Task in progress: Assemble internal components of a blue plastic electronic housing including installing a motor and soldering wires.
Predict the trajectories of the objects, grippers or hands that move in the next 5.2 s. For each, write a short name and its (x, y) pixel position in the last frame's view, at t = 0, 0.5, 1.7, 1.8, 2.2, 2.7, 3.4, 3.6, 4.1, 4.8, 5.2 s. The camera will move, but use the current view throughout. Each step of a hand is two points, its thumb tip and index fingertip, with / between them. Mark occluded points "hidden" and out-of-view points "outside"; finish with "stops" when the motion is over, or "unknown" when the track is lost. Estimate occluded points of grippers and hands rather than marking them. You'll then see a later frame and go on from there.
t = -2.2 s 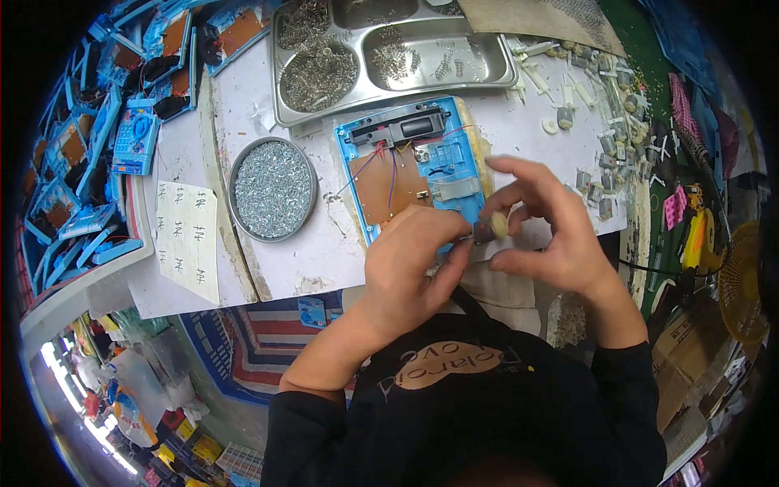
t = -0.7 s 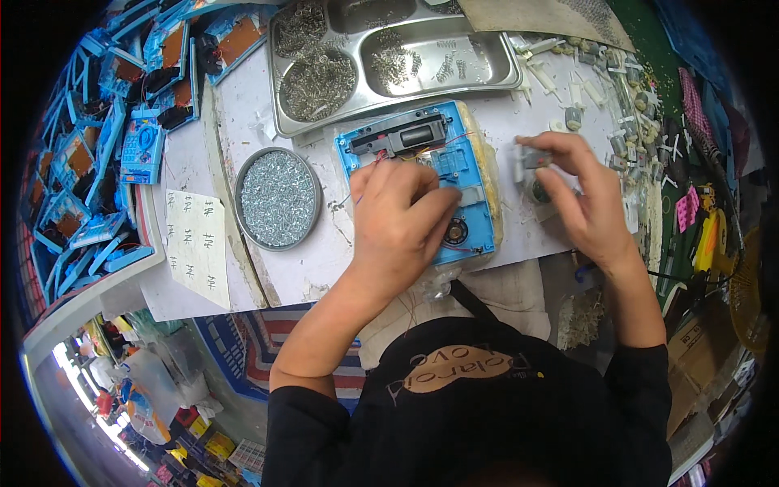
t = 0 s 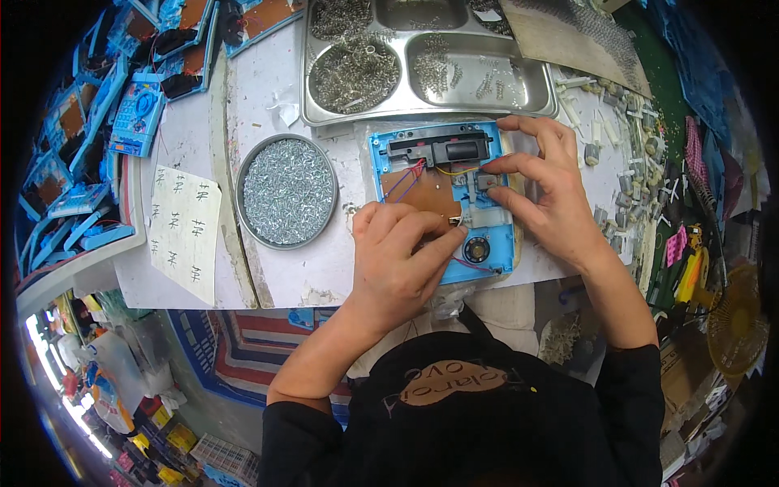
black-handled soldering iron: hidden hidden hidden hidden hidden hidden (591, 253) (578, 247) (571, 245) (564, 244) (574, 245)
left hand: (442, 251)/(461, 233) (387, 228)/(379, 205) (460, 189)/(464, 176) (450, 183)/(457, 171) (462, 170)/(463, 160) (469, 187)/(474, 179) stops
right hand: (498, 193)/(494, 170) (483, 191)/(477, 157) (483, 184)/(482, 165) (485, 185)/(483, 164) (448, 265)/(432, 248) (701, 265)/(696, 248) (609, 272)/(603, 239) (575, 258)/(574, 227) (567, 252)/(564, 221) (560, 252)/(561, 223) (568, 254)/(570, 222)

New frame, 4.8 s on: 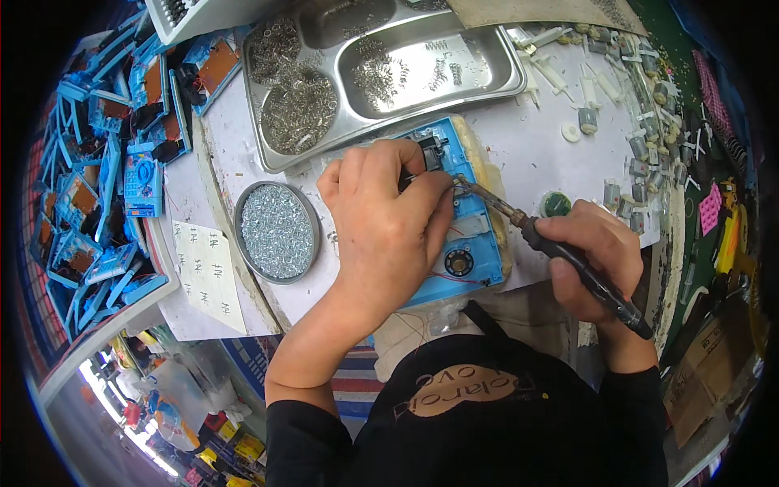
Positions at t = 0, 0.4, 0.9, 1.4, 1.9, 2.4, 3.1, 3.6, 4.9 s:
black-handled soldering iron: (555, 246) (567, 247) (582, 246) (582, 238) (560, 258) (552, 264) (567, 263) (568, 261) (578, 247)
left hand: (435, 200)/(442, 184) (435, 199)/(441, 183) (436, 199)/(439, 185) (430, 202)/(439, 193) (443, 207)/(447, 202) (442, 206)/(448, 203) (442, 205)/(446, 203) (442, 206)/(446, 202) (419, 234)/(427, 207)
right hand: (554, 255)/(545, 223) (562, 256)/(557, 220) (578, 261)/(577, 219) (582, 257)/(582, 213) (560, 271)/(556, 238) (546, 270)/(540, 244) (564, 274)/(562, 245) (562, 271)/(559, 243) (573, 261)/(577, 219)

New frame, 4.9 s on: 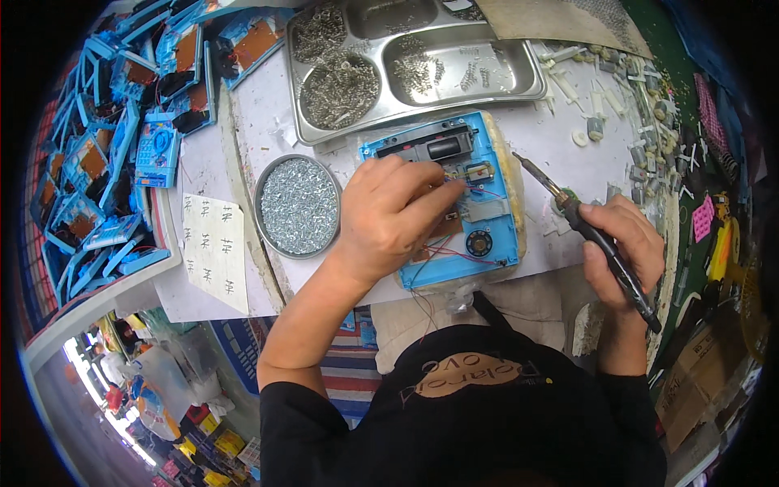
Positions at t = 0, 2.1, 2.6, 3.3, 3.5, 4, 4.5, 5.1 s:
black-handled soldering iron: (588, 229) (525, 227) (525, 226) (532, 235) (534, 233) (544, 229) (550, 230) (526, 223)
left hand: (442, 215)/(455, 188) (426, 186)/(416, 181) (426, 184)/(416, 177) (424, 184)/(415, 176) (425, 183)/(416, 176) (417, 204)/(417, 187) (429, 186)/(421, 185) (426, 186)/(414, 185)
right hand: (582, 243)/(587, 204) (521, 237)/(514, 206) (520, 233)/(511, 204) (529, 245)/(519, 224) (532, 244)/(524, 220) (541, 237)/(534, 211) (544, 240)/(540, 211) (522, 226)/(509, 199)

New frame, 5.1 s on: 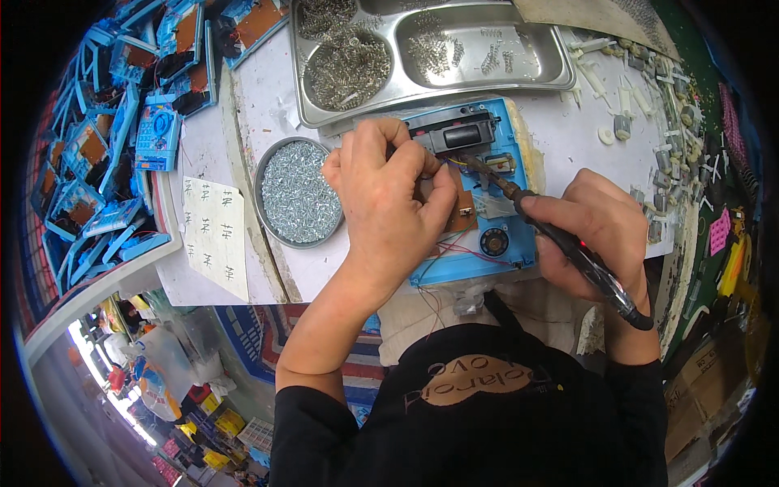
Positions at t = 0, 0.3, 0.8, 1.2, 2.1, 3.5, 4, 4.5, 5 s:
black-handled soldering iron: (549, 225) (546, 223) (548, 223) (553, 230) (616, 232) (587, 258) (604, 252) (605, 264) (592, 265)
left hand: (439, 176)/(427, 174) (440, 178)/(426, 174) (440, 173)/(427, 171) (441, 172)/(424, 172) (487, 212)/(498, 199) (471, 232)/(479, 218) (475, 231)/(479, 216) (466, 233)/(477, 220) (473, 236)/(475, 226)
right hand: (544, 227)/(533, 199) (542, 226)/(528, 197) (542, 227)/(529, 195) (547, 234)/(538, 203) (613, 253)/(625, 210) (586, 274)/(570, 244) (609, 265)/(594, 228) (607, 282)/(598, 242) (589, 278)/(577, 248)

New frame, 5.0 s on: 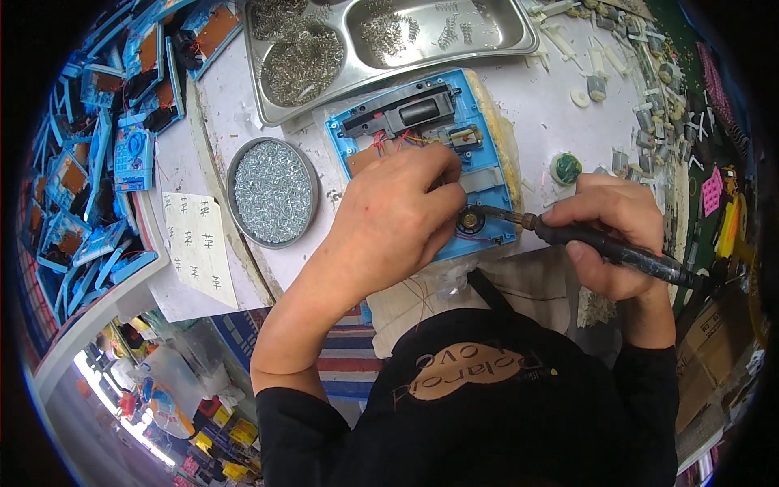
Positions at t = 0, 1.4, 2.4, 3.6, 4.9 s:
black-handled soldering iron: (577, 234) (755, 263) hidden hidden hidden
left hand: (447, 215)/(448, 204) (431, 218)/(446, 204) (429, 206)/(442, 180) (450, 184)/(454, 148) (445, 146)/(453, 127)
right hand: (576, 247)/(558, 217) (760, 266)/(761, 262) (703, 183)/(699, 150) (489, 128)/(506, 123) unknown

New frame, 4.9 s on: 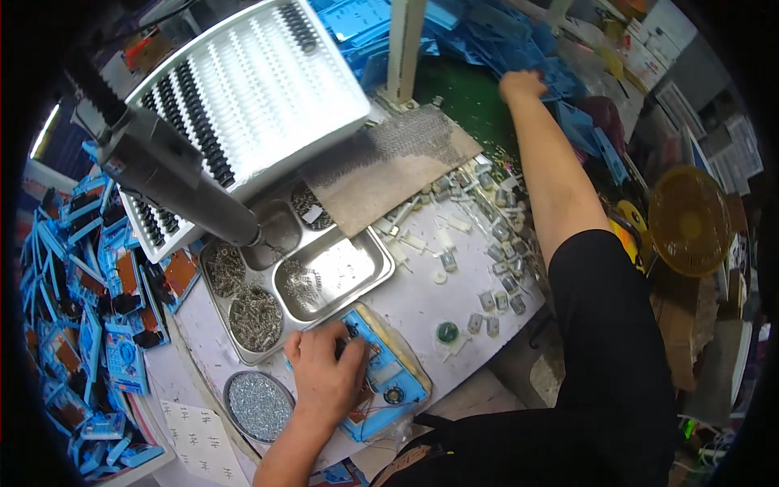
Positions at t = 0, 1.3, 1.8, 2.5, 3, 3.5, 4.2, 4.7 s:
left hand: (359, 355)/(358, 345) (364, 364)/(365, 358) (345, 388)/(338, 383) (344, 374)/(343, 370) (353, 375)/(353, 368) (357, 374)/(359, 368) (360, 371)/(362, 364) (356, 377)/(354, 365)

